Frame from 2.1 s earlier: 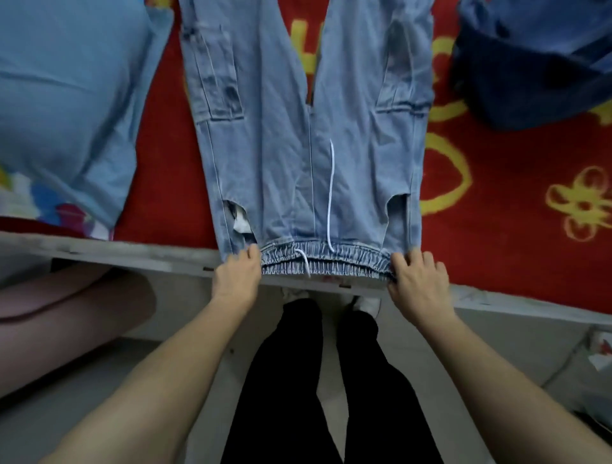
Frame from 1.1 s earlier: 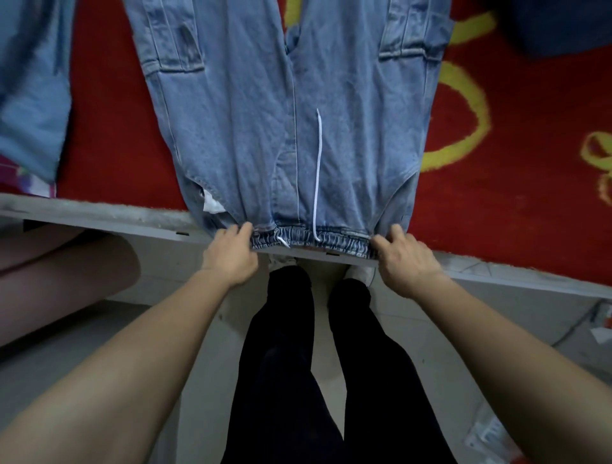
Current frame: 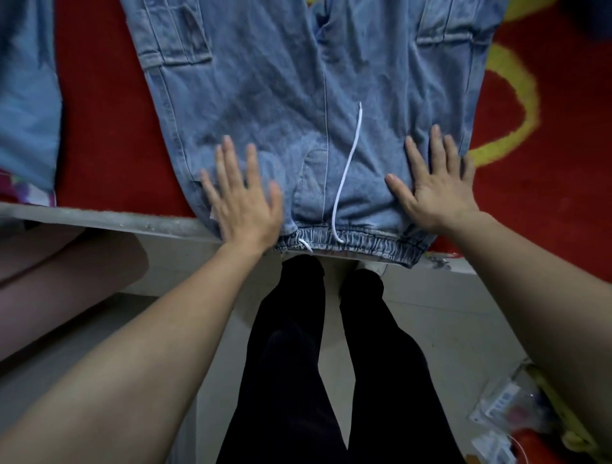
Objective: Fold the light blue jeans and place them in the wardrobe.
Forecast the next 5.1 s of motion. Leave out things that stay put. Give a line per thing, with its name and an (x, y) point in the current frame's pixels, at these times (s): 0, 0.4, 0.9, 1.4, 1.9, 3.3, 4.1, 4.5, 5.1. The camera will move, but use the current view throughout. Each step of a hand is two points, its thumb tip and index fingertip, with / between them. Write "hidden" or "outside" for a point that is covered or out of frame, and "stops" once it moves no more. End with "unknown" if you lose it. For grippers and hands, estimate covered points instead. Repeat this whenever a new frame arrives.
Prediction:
light blue cargo jeans with drawstring: (320, 110) (316, 114) (321, 132) (318, 105) (229, 114) (242, 105) (244, 60) (234, 20) (259, 23)
left hand: (273, 183)/(252, 147) (335, 202)/(322, 170) (443, 232)/(412, 198) (390, 226)/(394, 229) (225, 243)/(219, 233) (205, 175)/(196, 197) (188, 133)/(182, 148) outside outside
right hand: (390, 176)/(411, 138) (458, 123)/(476, 106) (464, 99)/(463, 100) (453, 44)/(457, 58) (167, 26)/(179, 9) (303, 162)/(316, 170) (313, 110)/(326, 111) outside outside

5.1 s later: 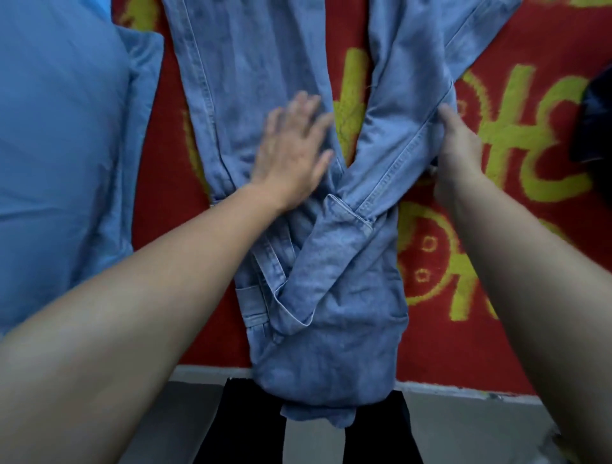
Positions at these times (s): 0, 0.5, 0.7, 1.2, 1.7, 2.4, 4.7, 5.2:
light blue cargo jeans with drawstring: (330, 206) (328, 199) (326, 197) (330, 196) (311, 190) (291, 154) hidden hidden
left hand: (330, 149)/(324, 111) (294, 151)/(289, 125) (315, 119)/(314, 112) (325, 97)/(333, 81) (236, 131)/(223, 90) (237, 169)/(230, 171) unknown
right hand: (428, 105)/(422, 118) (448, 79)/(425, 80) (444, 77)/(435, 89) (479, 55)/(470, 50) outside (249, 205)/(284, 179) unknown

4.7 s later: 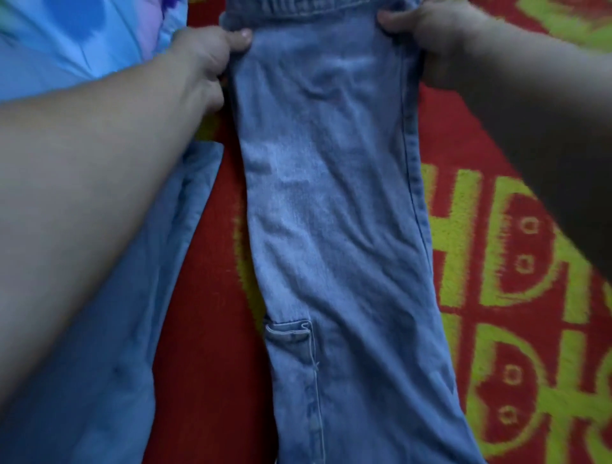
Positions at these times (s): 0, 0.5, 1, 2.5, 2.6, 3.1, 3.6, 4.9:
light blue cargo jeans with drawstring: hidden hidden (374, 382) (361, 355) (363, 353) (370, 291) (380, 353) (369, 391)

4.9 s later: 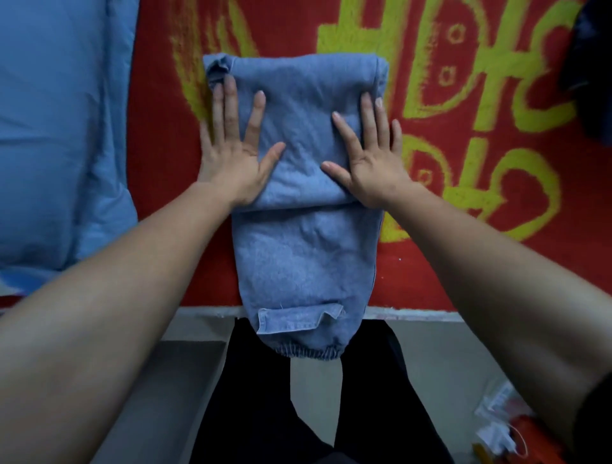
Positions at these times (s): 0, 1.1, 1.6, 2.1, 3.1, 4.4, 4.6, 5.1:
light blue cargo jeans with drawstring: (306, 191) (310, 109) (312, 162) (305, 196) (312, 197) hidden hidden hidden
left hand: (281, 145)/(253, 94) (262, 46)/outside (235, 170)/(223, 130) (222, 220)/(235, 207) (286, 222)/(220, 186) unknown
right hand: (324, 163)/(340, 113) (381, 56)/(392, 29) (392, 152)/(402, 123) (382, 226)/(364, 207) (333, 241)/(399, 201) unknown

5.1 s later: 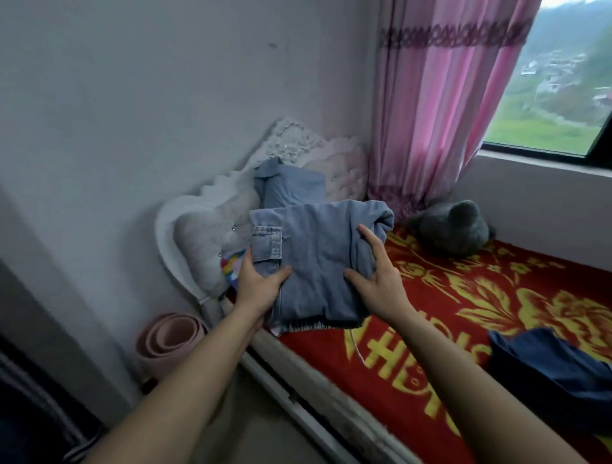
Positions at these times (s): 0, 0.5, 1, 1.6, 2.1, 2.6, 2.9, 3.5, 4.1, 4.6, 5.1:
light blue cargo jeans with drawstring: (318, 263) (115, 332) hidden hidden hidden hidden hidden hidden hidden hidden hidden
left hand: (291, 267)/(267, 245) (10, 386)/outside unknown
right hand: (347, 271)/(358, 226) (187, 334)/(201, 239) unknown

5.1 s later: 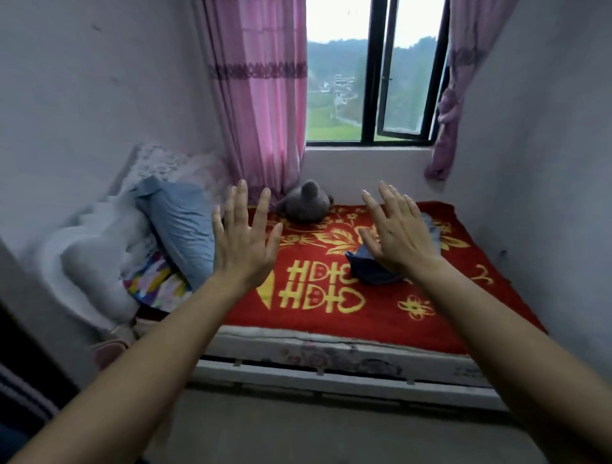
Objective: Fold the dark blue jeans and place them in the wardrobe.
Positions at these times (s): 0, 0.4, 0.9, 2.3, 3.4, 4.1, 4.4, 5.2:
dark blue jeans: (371, 268) (371, 268) (371, 268) (382, 266) (378, 275) (385, 292) (384, 278) (383, 257)
left hand: (279, 226)/(265, 191) (323, 219)/(315, 198) (369, 210)/(366, 195) (365, 301)/(365, 303) (362, 286)/(364, 285) (364, 256)/(362, 271) (375, 265)/(374, 263) (362, 246)/(358, 243)
right hand: (361, 229)/(369, 191) (391, 229)/(400, 205) (419, 218)/(427, 201) (390, 273)/(393, 271) (395, 275)/(398, 279) (388, 296)/(391, 290) (390, 277)/(396, 281) (404, 250)/(409, 248)

